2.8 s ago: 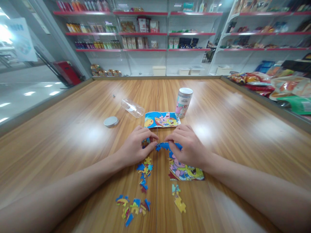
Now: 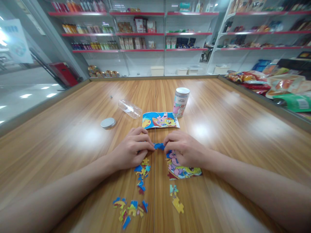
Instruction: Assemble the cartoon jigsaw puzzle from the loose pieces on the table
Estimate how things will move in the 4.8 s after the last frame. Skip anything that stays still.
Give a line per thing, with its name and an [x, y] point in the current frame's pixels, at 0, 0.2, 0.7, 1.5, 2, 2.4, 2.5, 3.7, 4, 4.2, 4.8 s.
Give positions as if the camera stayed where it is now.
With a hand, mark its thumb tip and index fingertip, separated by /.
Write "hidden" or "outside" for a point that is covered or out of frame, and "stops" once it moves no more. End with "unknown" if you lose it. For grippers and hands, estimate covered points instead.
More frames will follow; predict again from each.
left hand: [147, 148]/[155, 151] [147, 148]/[155, 151] [147, 149]/[154, 152] [147, 148]/[154, 152] [146, 149]/[154, 153] [147, 149]/[154, 153] [147, 149]/[154, 153] [140, 139]/[147, 139] [139, 138]/[142, 137] [138, 135]/[141, 137] [131, 139]/[130, 148]
right hand: [175, 151]/[167, 155] [186, 136]/[179, 143] [179, 150]/[170, 154] [173, 157]/[169, 161] [173, 157]/[168, 160] [172, 157]/[167, 155] [172, 157]/[166, 154] [173, 147]/[169, 147] [174, 146]/[170, 148] stops

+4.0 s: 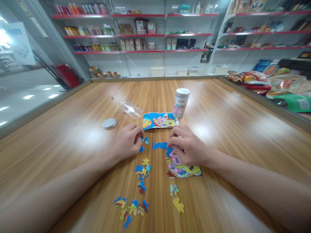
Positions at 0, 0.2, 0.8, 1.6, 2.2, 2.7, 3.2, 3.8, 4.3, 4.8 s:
left hand: [140, 138]/[143, 138] [138, 135]/[142, 137] [132, 140]/[131, 148] [137, 147]/[132, 155] [148, 142]/[149, 138] [147, 150]/[156, 147] [146, 143]/[148, 139] [137, 138]/[142, 135] [141, 138]/[141, 137] [142, 137]/[140, 138]
right hand: [175, 146]/[170, 149] [175, 146]/[170, 148] [176, 145]/[170, 149] [166, 172]/[168, 170] [171, 144]/[168, 141] [169, 150]/[163, 145] stops

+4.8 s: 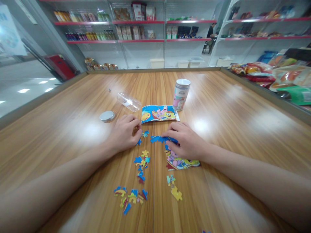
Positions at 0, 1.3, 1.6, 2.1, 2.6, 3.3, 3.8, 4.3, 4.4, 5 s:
small blue puzzle piece: [139, 142] [139, 142] [139, 142] [139, 142] [139, 142] [139, 142] [142, 139] [145, 141] stops
left hand: [141, 130]/[139, 131] [137, 128]/[141, 128] [141, 131]/[146, 130] [145, 138]/[149, 134] [140, 134]/[143, 133] [137, 134]/[143, 137] [143, 142]/[147, 143] [143, 139]/[144, 139] [145, 138]/[143, 138] [145, 142]/[145, 139]

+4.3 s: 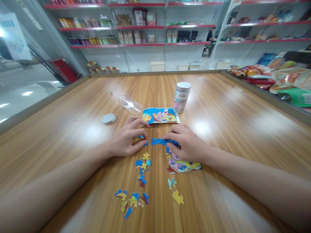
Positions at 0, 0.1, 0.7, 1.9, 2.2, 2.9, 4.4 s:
left hand: [145, 141]/[145, 141] [146, 140]/[144, 141] [146, 145]/[146, 142] [146, 140]/[149, 141] [147, 143]/[148, 141] [145, 144]/[141, 146] [147, 141]/[153, 138]

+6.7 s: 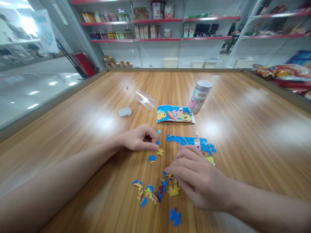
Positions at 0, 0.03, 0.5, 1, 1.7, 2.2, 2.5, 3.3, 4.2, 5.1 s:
blue and turquoise puzzle piece: [159, 132] [159, 132] [159, 132] [159, 132] [159, 132] [159, 132] [159, 132] [160, 142] stops
small blue puzzle piece: [157, 143] [157, 143] [157, 143] [157, 143] [157, 143] [154, 142] [152, 141] [155, 137] [156, 136] [149, 137]
blue puzzle piece with yellow tip: hidden hidden [146, 146] [146, 146] [147, 147] [145, 149] [146, 149] [151, 138] hidden hidden
small yellow puzzle piece: [160, 152] [160, 152] [160, 152] [160, 152] [160, 152] [160, 152] [161, 162] stops
left hand: [159, 149]/[147, 148] [159, 146]/[146, 146] [158, 126]/[156, 127] [158, 129]/[160, 128] [146, 149]/[150, 144] [153, 140]/[155, 140] [143, 152]/[150, 142] [158, 145]/[159, 141] [153, 141]/[151, 137] [155, 146]/[159, 132]
right hand: [180, 176]/[168, 174] [180, 176]/[168, 176] [176, 188]/[167, 184] [178, 184]/[171, 185] [176, 183]/[168, 182] [169, 201]/[160, 172] [171, 199]/[163, 180] [171, 185]/[166, 172] [186, 146]/[185, 150] [186, 147]/[185, 152]

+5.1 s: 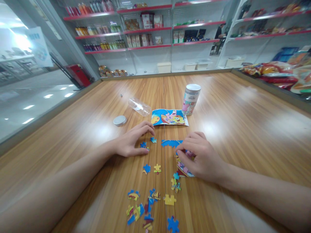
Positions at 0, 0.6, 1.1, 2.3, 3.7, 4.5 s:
blue and turquoise puzzle piece: [154, 140] [156, 142] [154, 141] [159, 143] [160, 141] [155, 139]
left hand: [151, 152]/[154, 138] [153, 142]/[154, 139] [153, 144]/[155, 139] [154, 144]/[161, 142] [156, 142]/[157, 140] [146, 137]/[143, 138]
right hand: [180, 151]/[180, 156] [180, 152]/[180, 157] [180, 152]/[180, 157] [179, 155]/[171, 149] [177, 158]/[167, 147] [176, 159]/[167, 148]

